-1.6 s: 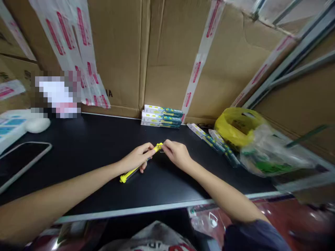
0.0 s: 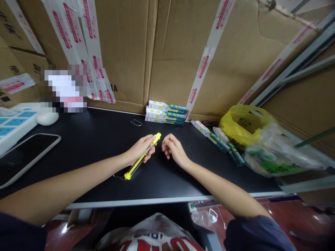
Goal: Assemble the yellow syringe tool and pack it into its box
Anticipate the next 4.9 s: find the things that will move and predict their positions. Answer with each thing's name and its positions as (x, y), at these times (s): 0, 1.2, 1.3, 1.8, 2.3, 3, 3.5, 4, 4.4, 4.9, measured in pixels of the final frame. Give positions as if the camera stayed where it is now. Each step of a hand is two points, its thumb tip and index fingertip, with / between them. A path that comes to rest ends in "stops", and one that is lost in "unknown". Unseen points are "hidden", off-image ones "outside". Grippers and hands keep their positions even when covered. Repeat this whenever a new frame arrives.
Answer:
metal wire loop handle: (136, 123) (163, 141) (166, 142) (167, 145) (169, 146) (171, 144) (170, 139) stops
left hand: (157, 136)/(156, 144) (161, 139)/(158, 146) (159, 139)/(156, 145) (159, 143)/(155, 146) (159, 147)/(157, 149) (162, 143)/(159, 150) (162, 140)/(159, 152) (160, 139)/(156, 157) stops
right hand: (166, 140)/(165, 143) (164, 143)/(165, 141) (171, 146)/(171, 145) (173, 144)/(172, 144) (173, 142)/(168, 142) (165, 145)/(170, 138) (161, 144)/(167, 146) (163, 146)/(169, 145) stops

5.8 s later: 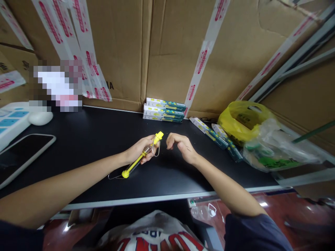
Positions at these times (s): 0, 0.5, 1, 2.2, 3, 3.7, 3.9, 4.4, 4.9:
yellow syringe-shaped spring scale: (143, 155) (146, 155) (154, 149) (182, 137) (189, 133) (151, 154) (148, 152) (140, 139) (139, 141)
long white and teal box: (209, 132) (209, 132) (209, 132) (209, 132) (209, 132) (209, 132) (209, 132) (207, 134) (184, 139)
left hand: (156, 140)/(157, 146) (161, 148)/(157, 149) (162, 146)/(157, 148) (164, 171)/(167, 173) (164, 175)/(168, 178) (161, 144)/(162, 137) (162, 144)/(162, 140) (152, 135)/(154, 128) (155, 138)/(152, 135)
right hand: (178, 144)/(171, 150) (160, 146)/(161, 143) (169, 135)/(168, 134) (193, 119)/(191, 119) (200, 116)/(198, 116) (167, 142)/(164, 137) (166, 140)/(162, 136) (198, 129)/(205, 127) (178, 143)/(173, 135)

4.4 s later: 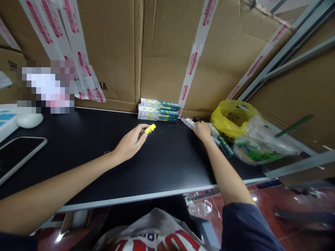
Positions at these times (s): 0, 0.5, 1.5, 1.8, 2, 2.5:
yellow syringe-shaped spring scale: (135, 139) (134, 140) (136, 143) (141, 145) stops
long white and teal box: (200, 132) (178, 137) (177, 141) (180, 146) (180, 147) (183, 141)
left hand: (148, 134)/(149, 128) (150, 138)/(148, 135) (155, 145)/(154, 133) (157, 148)/(156, 143) (157, 149)/(156, 143) (154, 146)/(150, 144)
right hand: (192, 127)/(198, 126) (172, 141)/(168, 134) (172, 147)/(165, 138) (160, 153)/(156, 137) (157, 151)/(156, 140) (162, 144)/(162, 134)

